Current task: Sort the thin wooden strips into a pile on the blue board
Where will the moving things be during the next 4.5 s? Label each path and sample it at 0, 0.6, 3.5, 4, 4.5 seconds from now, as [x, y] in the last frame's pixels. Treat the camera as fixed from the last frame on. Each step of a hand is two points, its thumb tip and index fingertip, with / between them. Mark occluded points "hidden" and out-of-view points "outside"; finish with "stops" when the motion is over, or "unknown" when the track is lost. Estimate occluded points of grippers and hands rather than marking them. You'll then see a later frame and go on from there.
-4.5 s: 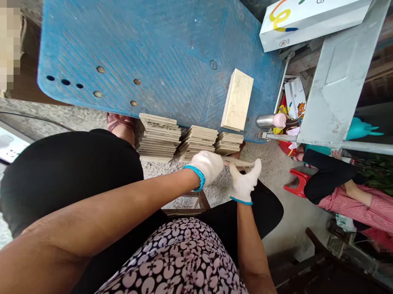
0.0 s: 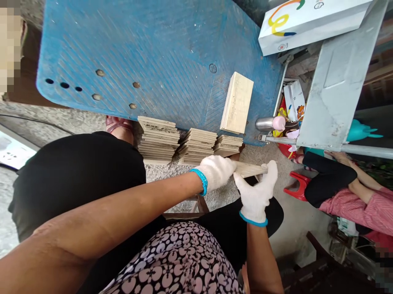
thin wooden strip: [247, 169] [245, 145] [240, 103] stops
thin wooden strip: hidden hidden hidden [230, 148] [239, 159]
left hand: [229, 176]/[229, 170] [237, 158]/[230, 166] unknown
right hand: [236, 174]/[273, 162] [215, 169]/[246, 154] [235, 145]/[249, 143] [218, 150]/[242, 145] [233, 161]/[263, 154]

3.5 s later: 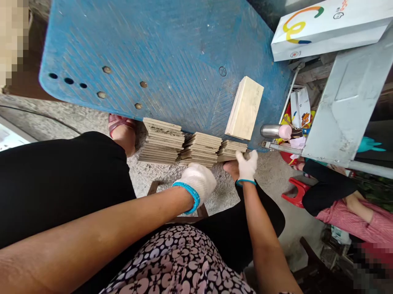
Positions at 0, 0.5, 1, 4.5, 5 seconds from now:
thin wooden strip: hidden [233, 153] [243, 167] [248, 109] [248, 109]
right hand: [239, 151]/[253, 149] [221, 155]/[246, 151] [237, 168]/[268, 163] [222, 155]/[246, 153] [221, 153]/[245, 151]

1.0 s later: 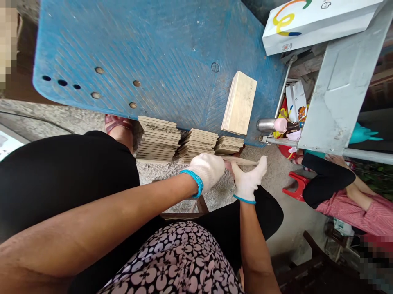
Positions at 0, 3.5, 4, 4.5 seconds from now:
thin wooden strip: [239, 161] [243, 103] stops
thin wooden strip: hidden hidden [231, 146] [245, 163]
right hand: [234, 162]/[264, 156] [219, 151]/[243, 148] [218, 149]/[242, 146] [238, 167]/[267, 160]

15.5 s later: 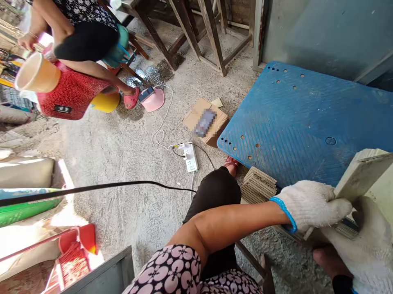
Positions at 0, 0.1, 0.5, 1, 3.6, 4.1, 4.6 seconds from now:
thin wooden strip: [355, 181] [356, 182] [341, 181] [384, 189] [389, 184] stops
thin wooden strip: hidden hidden hidden hidden [345, 231] [345, 231] [378, 259]
left hand: [359, 211]/[338, 216] [363, 212]/[337, 216] [340, 201]/[327, 211] [350, 231]/[337, 213] [303, 255]/[309, 255] unknown

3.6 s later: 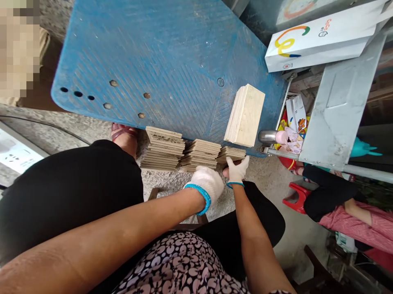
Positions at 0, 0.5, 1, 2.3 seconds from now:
thin wooden strip: [233, 155] [234, 155] [246, 164] [236, 154]
right hand: [230, 157]/[248, 156] [225, 156]/[248, 154] [243, 163]/[273, 160] [286, 138]/[286, 138]

